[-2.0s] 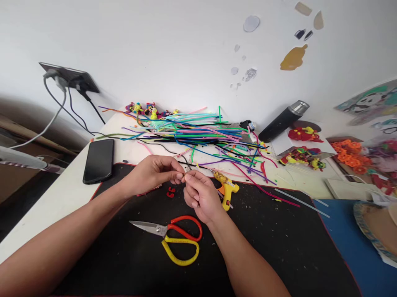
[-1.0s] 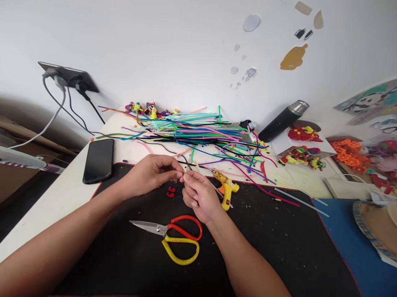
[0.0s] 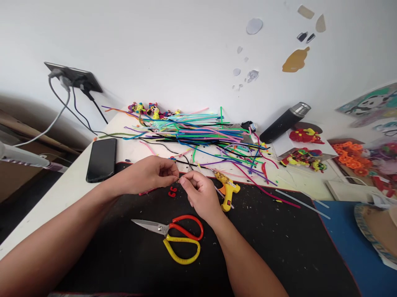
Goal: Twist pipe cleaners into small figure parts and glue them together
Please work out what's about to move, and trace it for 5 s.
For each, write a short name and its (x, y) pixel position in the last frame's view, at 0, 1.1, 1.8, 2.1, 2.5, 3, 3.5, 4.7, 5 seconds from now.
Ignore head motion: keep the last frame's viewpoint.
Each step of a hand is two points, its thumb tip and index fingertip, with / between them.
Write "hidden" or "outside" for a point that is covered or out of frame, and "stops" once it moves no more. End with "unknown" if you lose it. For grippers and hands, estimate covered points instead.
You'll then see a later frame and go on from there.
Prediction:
twisted black and yellow pipe cleaners: (179, 180) (182, 177) (185, 175) (185, 174) (186, 174) (188, 170) (188, 170) (189, 170) (186, 174)
left hand: (178, 182)/(174, 183) (186, 180)/(180, 181) (188, 179)/(181, 178) (189, 176)/(183, 178) (187, 177)/(184, 178) (184, 171)/(187, 172) (183, 170)/(185, 173) (186, 172)/(185, 174) (184, 173)/(182, 177)
right hand: (181, 178)/(181, 185) (183, 175)/(183, 182) stops

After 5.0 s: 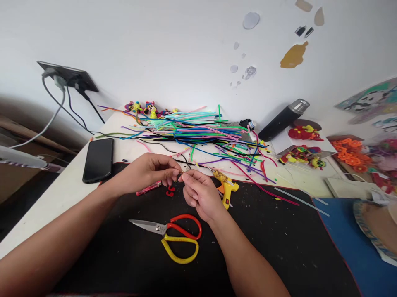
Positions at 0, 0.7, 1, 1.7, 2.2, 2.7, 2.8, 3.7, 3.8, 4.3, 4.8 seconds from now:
twisted black and yellow pipe cleaners: (182, 173) (176, 180) (177, 178) (195, 172) (196, 173) (195, 171) (195, 171) (189, 168) stops
left hand: (181, 173)/(179, 176) (177, 183)/(172, 185) (180, 181)/(173, 182) (186, 176)/(178, 179) (188, 176)/(180, 179) (188, 172)/(183, 176) (188, 172)/(183, 176) (191, 171)/(184, 177) (191, 170)/(183, 176) (191, 170)/(184, 175) (187, 173)/(186, 170)
right hand: (183, 174)/(182, 181) (178, 177)/(177, 186) (178, 177)/(178, 185) (182, 177)/(181, 186) (185, 177)/(181, 190) (185, 173)/(182, 186) (185, 174)/(182, 186) (188, 169)/(184, 181) (188, 168)/(184, 181) (188, 168)/(188, 173) (188, 169)/(187, 176)

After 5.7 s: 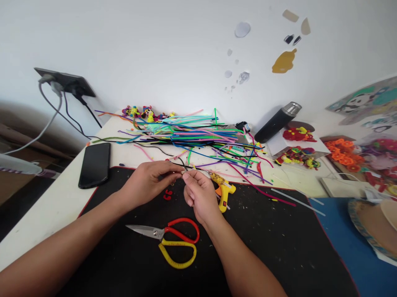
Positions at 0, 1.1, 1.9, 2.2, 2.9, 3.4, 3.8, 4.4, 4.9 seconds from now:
twisted black and yellow pipe cleaners: (184, 171) (181, 173) (177, 178) (178, 177) (179, 175) (178, 177) (177, 178) (178, 177) (180, 176)
left hand: (179, 174)/(184, 172) (180, 175)/(178, 179) (179, 179)/(175, 185) (181, 179)/(176, 185) (178, 177)/(172, 182) (181, 180)/(174, 184) stops
right hand: (183, 172)/(184, 179) (182, 173)/(182, 180) (178, 177)/(179, 185) (179, 176)/(180, 185) (184, 172)/(183, 180) stops

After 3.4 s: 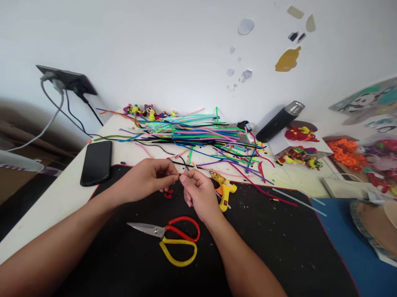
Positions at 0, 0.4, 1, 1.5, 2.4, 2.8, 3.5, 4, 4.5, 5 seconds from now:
left hand: (182, 178)/(175, 183) (182, 178)/(175, 180) (183, 180)/(176, 184) (185, 178)/(177, 182) (186, 176)/(179, 179) (186, 175)/(180, 179) (187, 175)/(184, 178) (188, 172)/(182, 177) (190, 178)/(182, 181) (189, 179)/(180, 183)
right hand: (180, 175)/(182, 181) (179, 176)/(182, 182) (179, 176)/(182, 181) (181, 175)/(183, 181) (184, 174)/(184, 180) (182, 175)/(183, 183) (186, 172)/(186, 182) (186, 172)/(187, 180) (188, 170)/(188, 178) (186, 171)/(188, 176)

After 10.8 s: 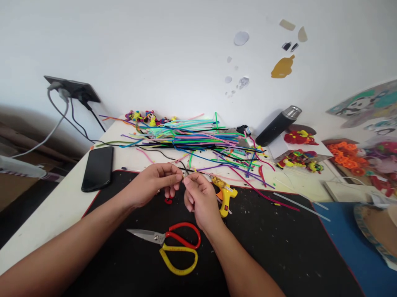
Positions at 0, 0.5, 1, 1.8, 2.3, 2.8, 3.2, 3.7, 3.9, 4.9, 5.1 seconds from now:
scissors with red and yellow handles: (164, 240) (164, 240) (164, 240) (164, 240) (165, 241) (167, 247) (159, 254) (173, 205) (177, 183) (181, 195) (179, 197)
twisted black and yellow pipe cleaners: (184, 178) (183, 178) (182, 178) (178, 184) (174, 195) (178, 192) (185, 184) (186, 173) (185, 166) (190, 170) (191, 171)
left hand: (187, 179)/(181, 182) (186, 179)/(179, 183) (184, 177)/(178, 182) (165, 160)/(157, 164) (161, 163)/(154, 167) (165, 162)/(160, 167) (161, 151)/(155, 158) (150, 135)/(144, 146) (153, 136)/(147, 147) (167, 150)/(161, 157) (168, 151)/(162, 157)
right hand: (184, 177)/(185, 185) (184, 177)/(185, 185) (185, 176)/(185, 184) (152, 219)/(157, 216) (175, 258)/(171, 234) (168, 264)/(168, 245) (157, 273)/(156, 249) (179, 217)/(170, 209) (175, 191)/(166, 184) (185, 201)/(168, 185) (183, 200)/(167, 189)

